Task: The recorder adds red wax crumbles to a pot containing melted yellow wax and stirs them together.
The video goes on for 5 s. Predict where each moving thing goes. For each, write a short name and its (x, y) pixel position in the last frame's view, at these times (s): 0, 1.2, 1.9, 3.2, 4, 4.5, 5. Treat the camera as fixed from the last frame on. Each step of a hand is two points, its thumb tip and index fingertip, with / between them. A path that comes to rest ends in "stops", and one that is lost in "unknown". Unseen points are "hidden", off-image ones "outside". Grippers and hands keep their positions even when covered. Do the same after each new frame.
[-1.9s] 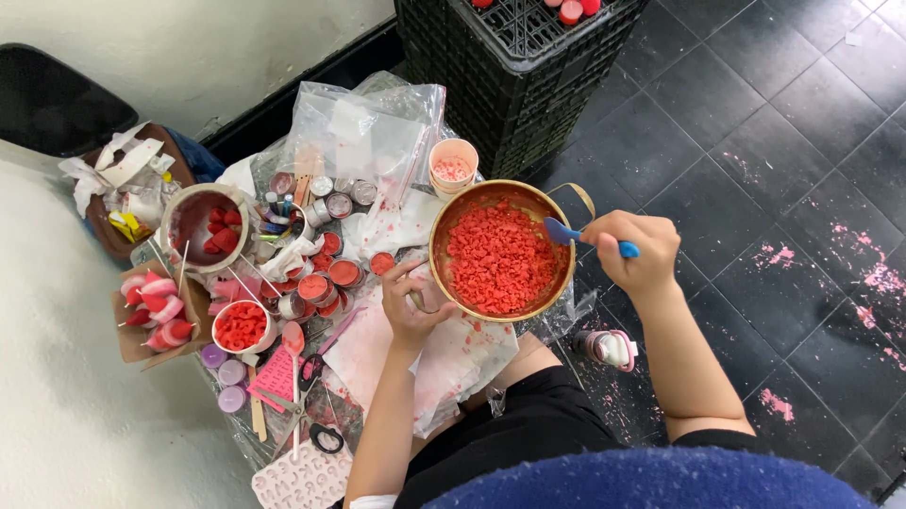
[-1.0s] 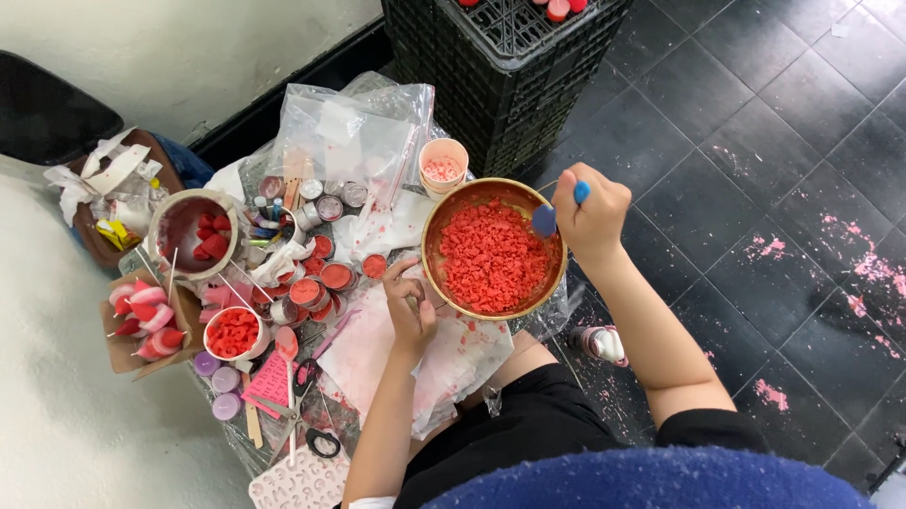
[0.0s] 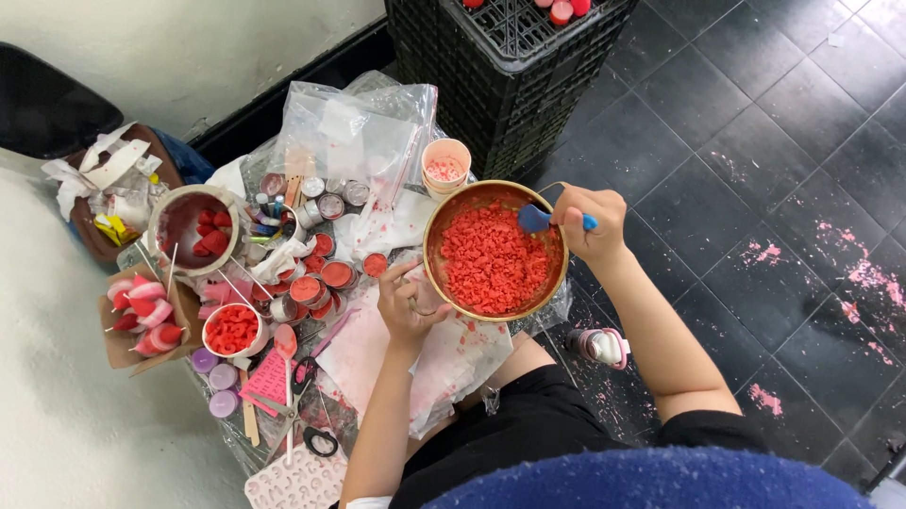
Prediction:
blue silicone spatula: (558, 219) (592, 227) (570, 243) (567, 241) (551, 258) (540, 243) (562, 243)
right hand: (566, 202)/(562, 219) (611, 181)/(595, 215) (606, 221)/(593, 232) (595, 216)/(580, 232) (577, 227)/(568, 250) (566, 231)/(558, 245) (594, 206)/(579, 234)

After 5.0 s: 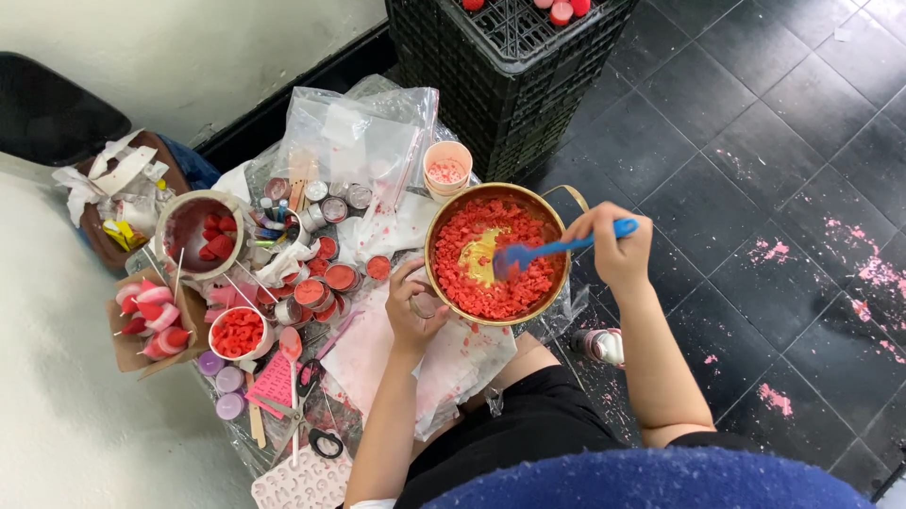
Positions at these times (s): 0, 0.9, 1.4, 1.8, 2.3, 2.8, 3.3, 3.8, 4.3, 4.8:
blue silicone spatula: (565, 245) (568, 247) (543, 254) (574, 241) (542, 256) (565, 234) (573, 246) (545, 252) (550, 231) (569, 240)
right hand: (597, 208)/(582, 236) (602, 208)/(586, 236) (571, 222)/(559, 246) (609, 198)/(588, 228) (571, 223)/(558, 246) (603, 204)/(582, 227) (613, 202)/(590, 233) (580, 219)/(568, 245) (582, 210)/(566, 229) (609, 203)/(584, 230)

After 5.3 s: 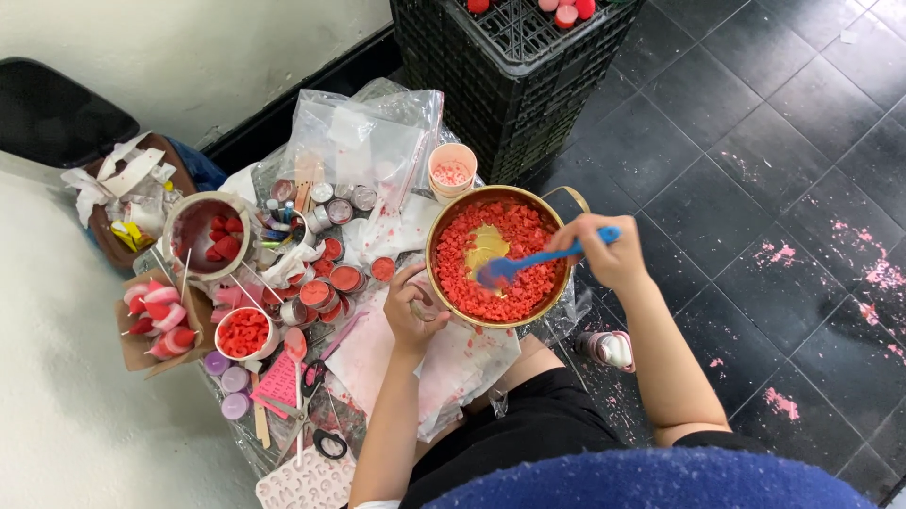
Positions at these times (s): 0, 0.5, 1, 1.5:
blue silicone spatula: (549, 256) (558, 229) (575, 242) (623, 232)
right hand: (579, 220)/(567, 247) (590, 210)/(576, 231) (612, 202)/(589, 232) (692, 212)/(651, 230)

